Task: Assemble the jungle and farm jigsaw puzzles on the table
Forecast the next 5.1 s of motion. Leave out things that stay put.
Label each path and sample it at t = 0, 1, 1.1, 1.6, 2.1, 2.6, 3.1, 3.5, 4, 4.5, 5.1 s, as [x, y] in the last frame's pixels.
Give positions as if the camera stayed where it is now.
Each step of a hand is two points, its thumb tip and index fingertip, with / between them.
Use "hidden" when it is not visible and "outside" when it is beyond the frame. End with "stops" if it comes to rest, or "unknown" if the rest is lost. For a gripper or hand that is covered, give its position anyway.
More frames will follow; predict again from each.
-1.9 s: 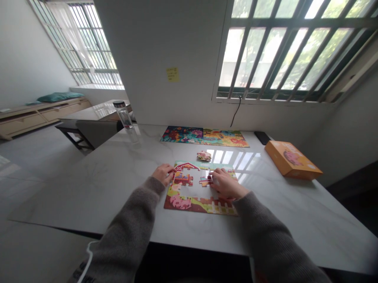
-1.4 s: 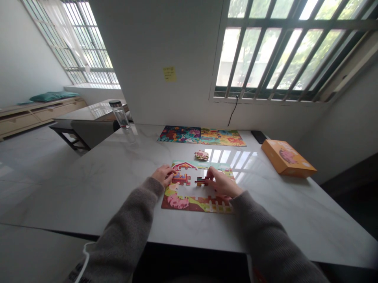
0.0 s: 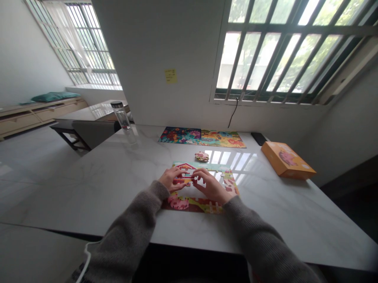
pink and brown puzzle piece: [202, 156] [202, 156] [202, 156] [202, 156] [202, 156] [202, 156] [201, 155] [204, 154] [194, 173] [194, 177] [195, 178]
left hand: [185, 183]/[187, 173] [175, 177]/[178, 174] [175, 177]/[178, 174] [175, 178]/[179, 173] [178, 179]/[182, 174] [180, 181]/[185, 176] [180, 181]/[184, 177] [180, 181]/[184, 176] [188, 180]/[190, 171] [191, 183]/[192, 176] [191, 179]/[192, 173]
right hand: [195, 183]/[192, 177] [191, 180]/[190, 177] [189, 177]/[187, 174] [188, 176]/[185, 173] [189, 175]/[185, 174] [192, 173]/[187, 171] [204, 158]/[203, 158] [206, 157]/[205, 155] [198, 180]/[193, 172] stops

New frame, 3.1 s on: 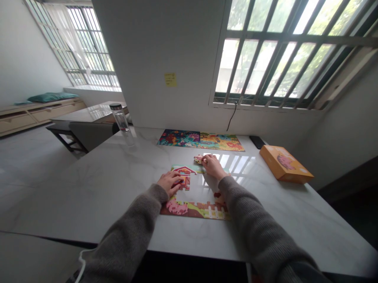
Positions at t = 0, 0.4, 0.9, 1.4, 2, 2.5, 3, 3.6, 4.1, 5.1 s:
pink and brown puzzle piece: [200, 159] [204, 158] [194, 178] [194, 182] [195, 183] [197, 184] [196, 183] [201, 181] [197, 184] [200, 187]
left hand: [179, 185]/[183, 180] [179, 185]/[183, 180] [188, 185]/[189, 175] [190, 187]/[192, 180] [190, 184]/[192, 177] [194, 193]/[195, 177] [193, 191]/[192, 177] [190, 186]/[192, 175] [193, 190]/[194, 178] [195, 193]/[195, 190]
right hand: [203, 161]/[202, 161] [205, 161]/[205, 158] [197, 185]/[193, 176] [197, 189]/[193, 178] [195, 187]/[193, 176] [198, 182]/[198, 179] [199, 186]/[196, 178] [203, 187]/[201, 175] [205, 191]/[195, 175] [201, 191]/[198, 173]

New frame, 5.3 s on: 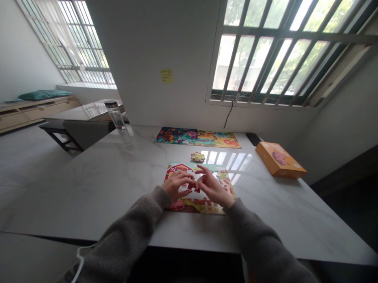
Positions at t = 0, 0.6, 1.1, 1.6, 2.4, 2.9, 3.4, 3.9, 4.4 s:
pink and brown puzzle piece: [195, 186] [206, 181] [206, 183] [206, 181] [201, 183] [199, 186] stops
left hand: [192, 189]/[194, 184] [203, 183]/[205, 182] [203, 185]/[205, 184] [202, 183]/[204, 181] [196, 185]/[195, 183] [194, 186]/[193, 181] [186, 175]/[188, 172] stops
right hand: [200, 182]/[198, 166] [224, 176]/[218, 173] [220, 179]/[215, 177] [220, 179]/[214, 178] [220, 179]/[215, 178] [221, 178]/[216, 175] [205, 160]/[205, 156] [198, 158]/[199, 156] [199, 159]/[196, 153]

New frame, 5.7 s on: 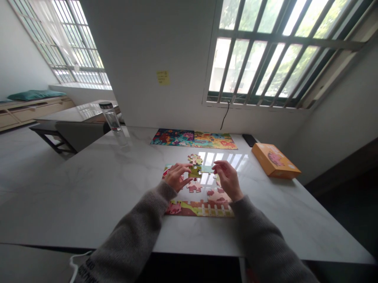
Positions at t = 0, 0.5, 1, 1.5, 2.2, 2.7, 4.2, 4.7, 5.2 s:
green puzzle piece: [195, 171] [194, 174] [196, 176] [209, 177] [209, 177] [211, 177] [212, 176] [209, 177] [209, 177]
left hand: [193, 177]/[191, 174] [191, 180]/[189, 179] [194, 182]/[191, 180] [195, 186]/[198, 180] [203, 186]/[205, 183] [209, 181]/[209, 177] [210, 184]/[213, 180] [203, 173]/[205, 168] [196, 164]/[196, 161]
right hand: [218, 167]/[215, 164] [224, 166]/[221, 163] [207, 180]/[202, 176] [216, 180]/[211, 176] [216, 180]/[211, 178] [216, 179]/[211, 177] [219, 176]/[213, 171] stops

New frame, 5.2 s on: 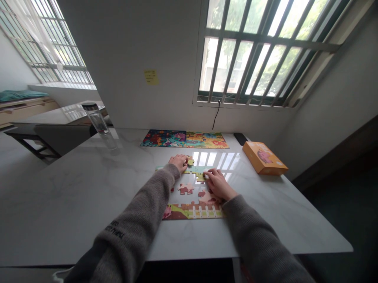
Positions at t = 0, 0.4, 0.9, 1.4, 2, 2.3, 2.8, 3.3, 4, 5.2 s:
pink and brown puzzle piece: [186, 189] [186, 189] [186, 189] [186, 189] [186, 189] [186, 190] [187, 190] [188, 191] [184, 183] [181, 180]
yellow-green puzzle piece: [188, 161] [190, 163] [200, 178] [200, 179] [199, 176] [198, 183] [198, 179] [198, 178] [196, 181] [190, 197]
left hand: [187, 165]/[188, 162] [187, 168]/[189, 165] [192, 179]/[196, 181] [197, 180]/[197, 174] [198, 183]/[198, 170] [198, 191]/[199, 178] [198, 187]/[200, 175] [187, 196]/[191, 181] [188, 186]/[191, 175] [193, 205]/[194, 197]
right hand: [209, 179]/[203, 173] [208, 179]/[203, 174] [204, 174]/[201, 166] [203, 173]/[206, 174] [215, 166]/[213, 169] [216, 168]/[214, 167] [205, 175]/[203, 174] [204, 176]/[203, 175] [201, 178]/[202, 179] [204, 201]/[199, 202]

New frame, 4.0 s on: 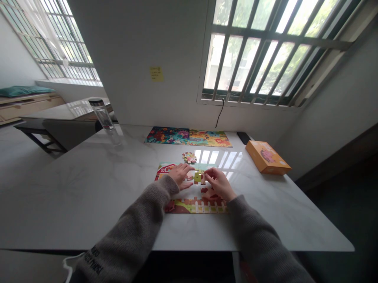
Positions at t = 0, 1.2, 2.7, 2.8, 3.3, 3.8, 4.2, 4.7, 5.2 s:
yellow-green puzzle piece: [199, 177] [193, 193] stops
pink and yellow patterned puzzle piece: [190, 157] [190, 157] [190, 157] [190, 157] [187, 156] [189, 157] [186, 162] [176, 167] [176, 169]
left hand: [191, 182]/[194, 171] [196, 200]/[196, 192] [181, 181]/[184, 181] [180, 179]/[183, 179] [176, 175]/[179, 174] [175, 175]/[178, 173] [178, 174]/[180, 165] [175, 173]/[176, 167] [174, 173]/[175, 168]
right hand: [205, 174]/[205, 175] [207, 197]/[202, 197] [201, 189]/[198, 181] [200, 178]/[197, 175] [187, 160]/[190, 157] [190, 158]/[191, 154] [190, 170]/[185, 157] [190, 175]/[186, 165] [191, 179]/[191, 176]

